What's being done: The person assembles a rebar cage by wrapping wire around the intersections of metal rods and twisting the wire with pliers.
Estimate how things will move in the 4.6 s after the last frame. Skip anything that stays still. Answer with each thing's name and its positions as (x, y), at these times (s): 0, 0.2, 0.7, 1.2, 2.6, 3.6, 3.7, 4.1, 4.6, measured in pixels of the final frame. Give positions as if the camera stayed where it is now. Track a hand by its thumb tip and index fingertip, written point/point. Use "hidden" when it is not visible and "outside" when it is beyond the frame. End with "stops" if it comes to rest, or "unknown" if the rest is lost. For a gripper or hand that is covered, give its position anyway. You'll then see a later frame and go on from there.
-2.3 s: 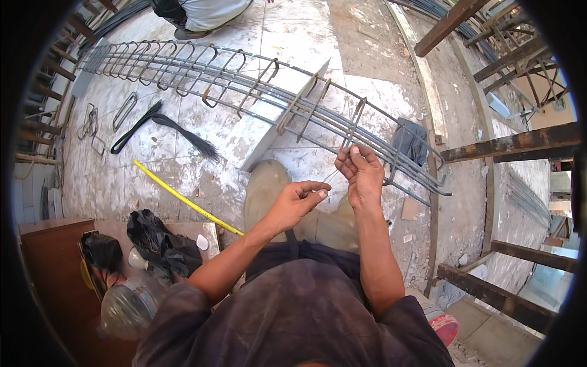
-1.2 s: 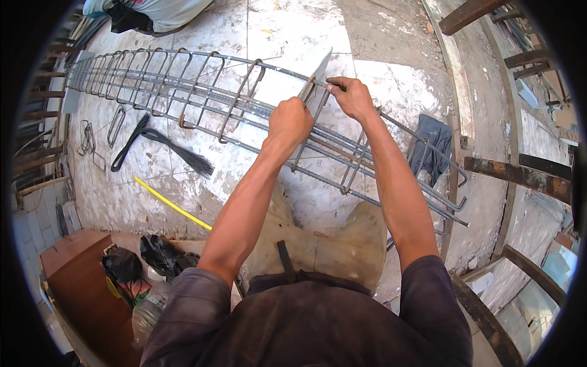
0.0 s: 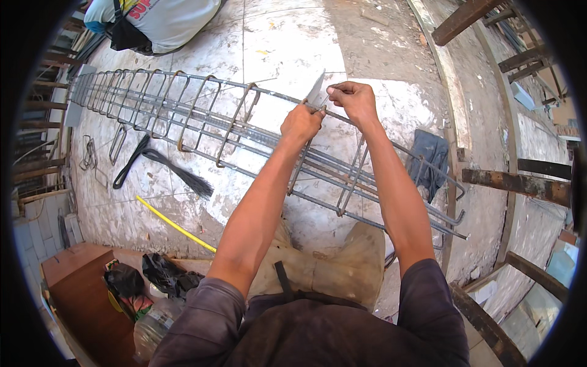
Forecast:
short thin tie wire: (324, 101) (323, 112) (328, 113) (327, 110) (330, 79) (330, 97) (330, 102) (326, 92) (325, 85)
left hand: (323, 113)/(316, 122) (319, 111)/(308, 118) (320, 112)/(309, 113) (326, 111)/(306, 112) (334, 38)/(324, 30) (328, 98)/(323, 96) (325, 97)/(318, 96) (325, 102)/(323, 92) (324, 98)/(323, 81)
right hand: (329, 92)/(331, 91) (329, 121)/(328, 117) (339, 117)/(342, 105) (331, 117)/(333, 115) (323, 98)/(329, 106) (332, 100)/(332, 101) (335, 104)/(335, 106) (329, 94)/(335, 99) (428, 248)/(423, 247)

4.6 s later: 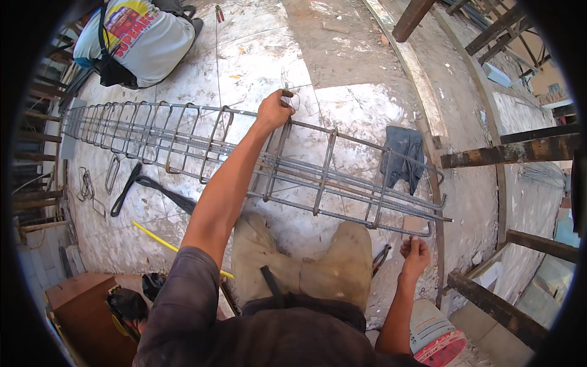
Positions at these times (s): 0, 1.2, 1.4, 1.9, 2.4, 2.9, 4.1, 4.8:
black-handled pliers: (381, 258) (380, 267) (361, 263) (387, 210) (344, 120) (342, 117) (337, 93) (321, 87)
short thin tie wire: (288, 96) hidden hidden hidden (291, 111) (291, 111) (297, 110) (292, 115)
left hand: (292, 110)/(289, 94) (350, 280)/(360, 271) (332, 270)/(336, 266) (345, 253)/(341, 227) (285, 161)/(277, 146) (284, 149)/(282, 140) (292, 125)/(288, 115) (291, 125)/(286, 114)
right hand: (414, 237)/(410, 237) (368, 310)/(374, 283) (344, 307)/(356, 271) (374, 212)/(375, 201) (351, 107)/(353, 111) (346, 101)/(343, 103) (343, 67)/(337, 72) (321, 54)/(320, 66)

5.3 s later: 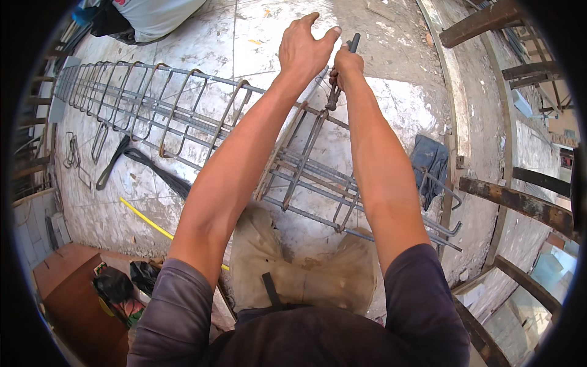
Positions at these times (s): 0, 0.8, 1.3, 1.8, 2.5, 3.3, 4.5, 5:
black-handled pliers: (339, 81) (344, 71) (341, 80) (339, 87) (338, 85) (337, 83) (350, 77) (349, 62)
short thin tie wire: (326, 110) (324, 115) (319, 118) hidden hidden (316, 123) hidden hidden
left hand: (338, 29)/(311, 15) (375, 27)/(380, 41) (378, 50)/(357, 48) (379, 59)/(368, 57) (363, 62)/(355, 66) (372, 53)/(376, 62) (368, 68)/(371, 41) (384, 56)/(382, 23)
right hand: (343, 45)/(337, 60) (335, 56)/(335, 56) (337, 61)/(334, 66) (338, 57)/(337, 67) (333, 57)/(333, 68) (332, 67)/(339, 71) (331, 64)/(339, 74) (340, 56)/(345, 63)

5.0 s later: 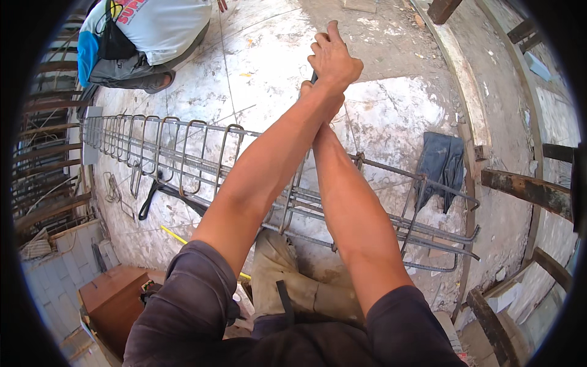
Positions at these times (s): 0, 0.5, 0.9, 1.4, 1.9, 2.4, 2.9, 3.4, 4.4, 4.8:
black-handled pliers: (315, 81) (315, 101) (306, 102) (307, 103) (329, 66) (307, 100) (327, 58) (309, 102) (357, 89) (379, 85)
left hand: (344, 63)/(329, 29) (343, 70)/(334, 58) (334, 72)/(330, 61) (333, 74)/(332, 64) (342, 73)/(328, 77) (341, 50)/(343, 60) (342, 62)/(317, 31) (332, 73)/(321, 48) (333, 44)/(321, 56) (272, 64)/(266, 62)
right hand: (302, 79)/(313, 83) (297, 86)/(302, 98) (295, 87)/(299, 102) (296, 89)/(299, 102) (303, 85)/(304, 100) (293, 89)/(301, 92) (296, 84)/(306, 89) (296, 90)/(297, 90) (293, 74)/(304, 86) (368, 68)/(365, 77)

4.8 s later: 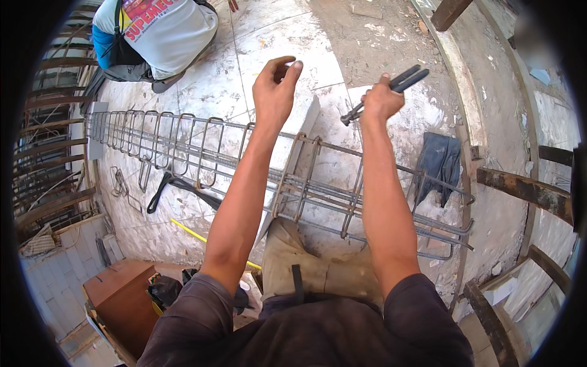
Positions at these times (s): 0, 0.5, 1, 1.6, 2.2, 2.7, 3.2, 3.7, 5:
long steel rebar cage: (275, 180) (275, 180) (275, 180) (275, 180) (263, 188) (297, 194) (295, 192) (253, 183) (239, 195)
black-handled pliers: (383, 94) (434, 279) (394, 277) hidden hidden (397, 293) (397, 293) hidden hidden
left hand: (293, 74)/(286, 70) (301, 190)/(297, 185) (265, 206)/(258, 195) (247, 200)/(241, 192) (243, 216)/(232, 205) (245, 216)/(233, 202) (242, 218)/(226, 202) (245, 216)/(226, 206) (269, 214)/(238, 197)
right hand: (374, 78)/(371, 86) (433, 267)/(431, 274) (386, 285)/(394, 285) (338, 245)/(331, 238) (392, 187)/(372, 165) (401, 185)/(382, 155) (400, 189)/(385, 160) (413, 194)/(393, 159) (419, 208)/(395, 170)

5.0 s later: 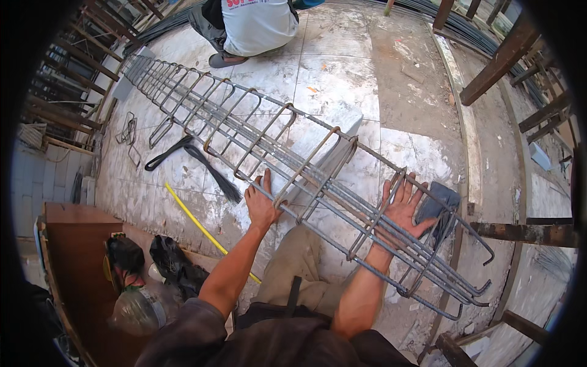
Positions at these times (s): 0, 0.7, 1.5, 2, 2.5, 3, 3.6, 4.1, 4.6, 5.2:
long steel rebar cage: (284, 156) (280, 156) (274, 157) (278, 160) (281, 162) (288, 162) (294, 159) (289, 157) (309, 166) hidden
white concrete block: (307, 161) (307, 161) (307, 161) (307, 161) (307, 161) (309, 168) (308, 169) (310, 174) (329, 162) (322, 172)
bunch of rectangular rebar stirrups: (307, 167) (310, 167) (272, 138) (241, 125) (247, 137) stops
left hand: (284, 203)/(265, 171) (280, 187)/(273, 176) (259, 150)/(255, 138) (234, 136)/(232, 124) (265, 227)/(238, 200) (280, 240)/(252, 217) (278, 243)/(249, 219) (285, 252)/(256, 229) (325, 143)/(305, 111) (364, 137)/(351, 108)

